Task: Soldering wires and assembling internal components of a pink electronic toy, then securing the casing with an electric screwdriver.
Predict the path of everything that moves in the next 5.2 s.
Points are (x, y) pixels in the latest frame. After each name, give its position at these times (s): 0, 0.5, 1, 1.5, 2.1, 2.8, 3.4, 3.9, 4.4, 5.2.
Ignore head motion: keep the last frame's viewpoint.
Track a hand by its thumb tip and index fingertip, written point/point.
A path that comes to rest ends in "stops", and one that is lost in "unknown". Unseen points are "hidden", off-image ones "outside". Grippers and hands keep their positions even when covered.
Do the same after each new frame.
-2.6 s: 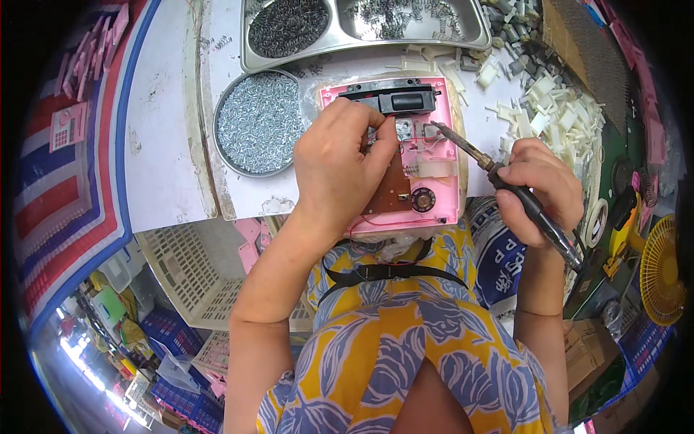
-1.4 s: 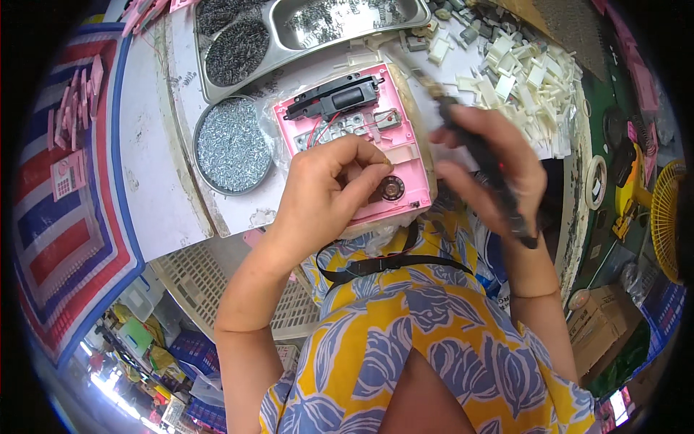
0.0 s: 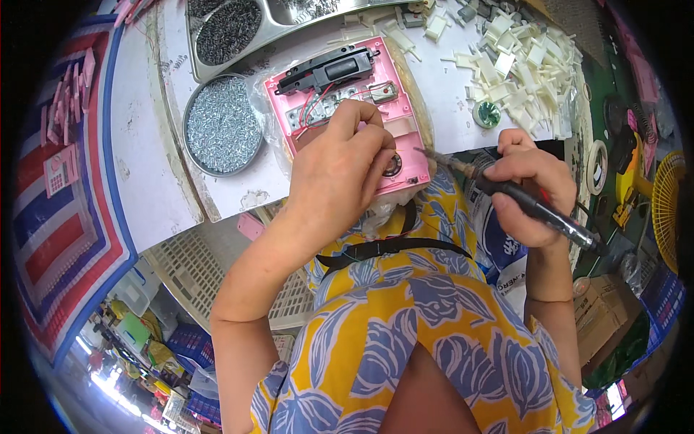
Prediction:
soldering iron: (510, 195) (489, 192) (518, 192) (504, 197) (496, 199) (644, 230) hidden hidden hidden hidden
left hand: (388, 156)/(385, 146) (386, 161)/(385, 148) (390, 159)/(385, 150) (380, 162)/(387, 153) (385, 166)/(390, 153) (370, 169)/(375, 159) (374, 168)/(384, 140) (340, 149)/(344, 127) (354, 118)/(351, 103) (354, 126)/(366, 102)
right hand: (496, 198)/(493, 171) (473, 196)/(465, 174) (506, 201)/(504, 169) (490, 202)/(485, 177) (481, 203)/(473, 180) (650, 199)/(652, 192) (644, 168)/(640, 152) (397, 182)/(393, 146) (400, 92)/(415, 90) (389, 108)/(393, 100)

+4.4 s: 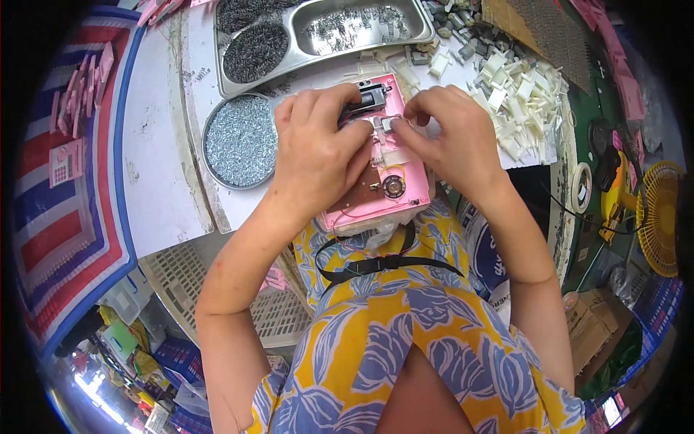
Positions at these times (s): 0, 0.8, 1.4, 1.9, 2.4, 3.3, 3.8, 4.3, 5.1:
pink toy casing with circuit board: (374, 157) (374, 157) (374, 157) (374, 157) (374, 157) (360, 161) (356, 161) (351, 155) (351, 155)
electric screwdriver: hidden outside outside hidden hidden hidden hidden hidden (598, 203)
left hand: (363, 145)/(362, 131) (361, 151)/(374, 131) (360, 212)/(392, 147) (340, 215)/(376, 156) (361, 196)/(386, 121) (337, 157)/(294, 107) (332, 194)/(307, 155) (250, 128)/(244, 132) (386, 214)/(380, 206)
right hand: (404, 124)/(417, 121) (393, 137)/(397, 130) unknown

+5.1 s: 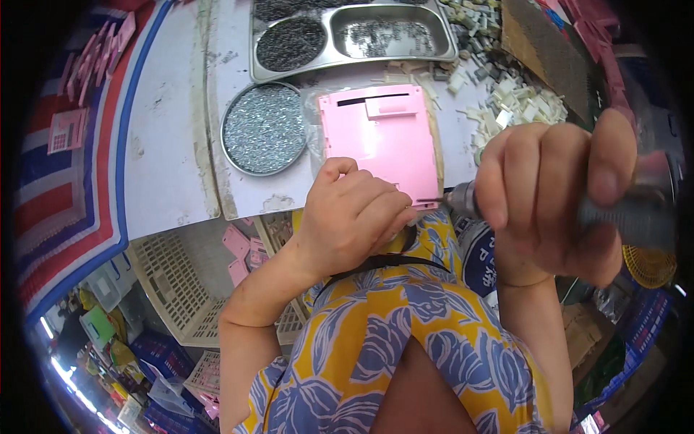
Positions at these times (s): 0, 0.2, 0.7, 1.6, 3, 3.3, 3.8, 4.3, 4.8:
electric screwdriver: (591, 208) (591, 209) (566, 194) (545, 240) (555, 134) (540, 131) (561, 164) (577, 172) (519, 29)
left hand: (404, 212)/(402, 203) (411, 218)/(406, 207) (415, 217)/(396, 214) (413, 206)/(411, 197) (263, 117)/(249, 128) (291, 130)/(282, 130) (406, 202)/(408, 189) (414, 216)/(414, 203) (384, 157)/(364, 166)
right hand: (602, 268)/(600, 187) (593, 290)/(591, 210) (521, 237)/(524, 169) (460, 243)/(474, 215) (487, 136)/(498, 111) (453, 138)/(467, 113) (608, 252)/(592, 174) (630, 253)/(614, 183) (462, 35)/(465, 32)

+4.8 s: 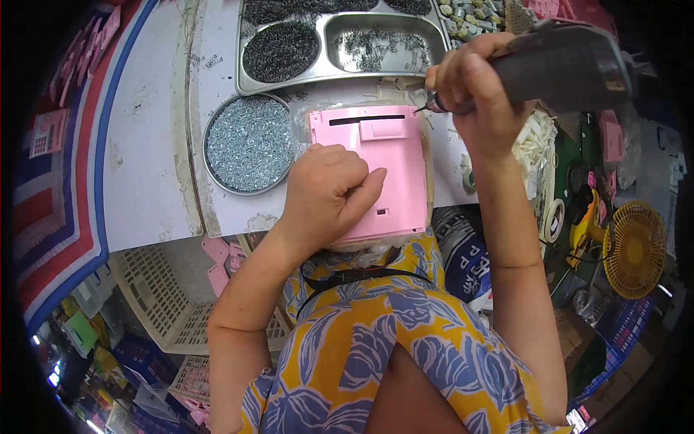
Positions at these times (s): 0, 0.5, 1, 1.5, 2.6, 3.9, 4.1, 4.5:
electric screwdriver: (542, 74) (567, 140) (466, 29) (405, 5) (421, 94) (413, 312) (411, 303) (433, 297)
left hand: (374, 179)/(353, 189) (375, 178)/(376, 169) (270, 153)/(264, 149) (256, 126)/(248, 127) (261, 144)/(257, 142) (277, 160)/(291, 142) (295, 158)/(306, 142) (337, 248)/(329, 230)
right hand: (472, 61)/(474, 58) (561, 156)/(517, 94) (340, 46)/(328, 36) (289, 60)/(279, 46) (277, 165)/(303, 130) (320, 298)/(336, 272) (326, 298)/(333, 267) (363, 348)/(349, 273)

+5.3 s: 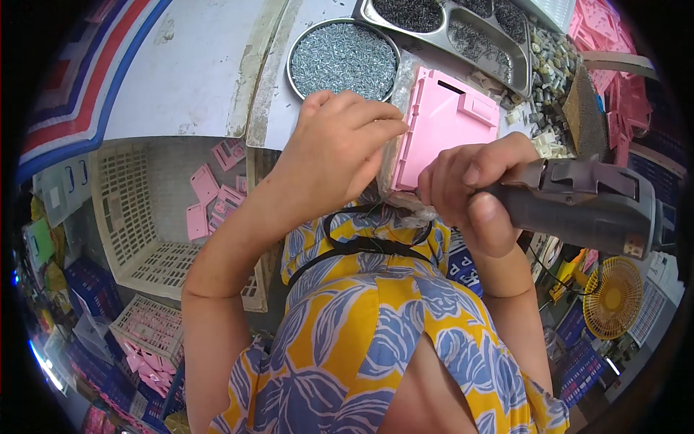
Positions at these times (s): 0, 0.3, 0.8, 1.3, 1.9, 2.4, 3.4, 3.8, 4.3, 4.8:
pink toy casing with circuit board: (447, 136) (447, 136) (454, 163) (210, 238) hidden hidden hidden hidden hidden hidden
pink plastic back cover: (449, 130) (449, 130) (460, 163) (204, 237) hidden hidden hidden hidden hidden hidden
electric screwdriver: (564, 206) (552, 224) (633, 255) (624, 196) (631, 117) hidden hidden hidden hidden hidden
left hand: (377, 149)/(399, 134) (377, 138)/(401, 122) (489, 122)/(489, 108) (214, 257)/(214, 259) outside unknown
right hand: (469, 209)/(478, 169) (427, 211)/(449, 188) (622, 240)/(617, 224) (645, 216)/(640, 160) (614, 149)/(622, 110) (495, 122)/(475, 85) (471, 140)/(486, 128) (478, 202)/(494, 156) (446, 226)/(452, 189) (405, 206)/(412, 191)

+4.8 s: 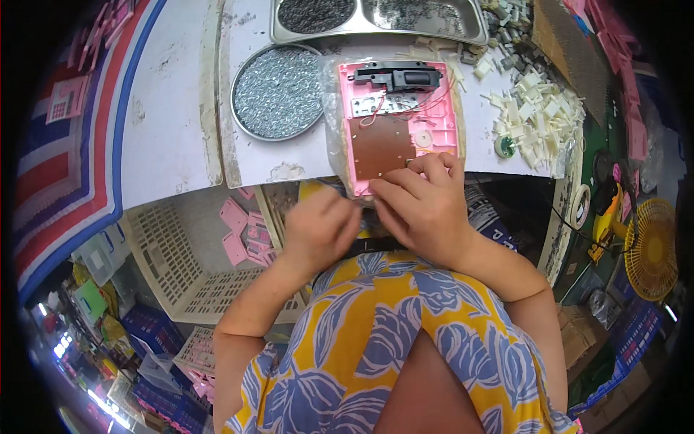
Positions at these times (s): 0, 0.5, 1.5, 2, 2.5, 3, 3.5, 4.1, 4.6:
white plastic latch: hidden hidden hidden hidden hidden hidden (522, 127) (458, 155) (441, 139)
small metal spring: hidden hidden hidden hidden hidden hidden hidden (427, 154) (419, 138)
left hand: (359, 212)/(353, 208) (367, 206)/(367, 194) (365, 212)/(367, 200) (361, 207)/(362, 192) (359, 207)/(363, 189) (420, 47)/(417, 37) (444, 46)/(445, 32) (420, 143)/(430, 145) (400, 198)/(421, 157)
right hand: (381, 203)/(382, 188) (420, 177)/(424, 163) unknown

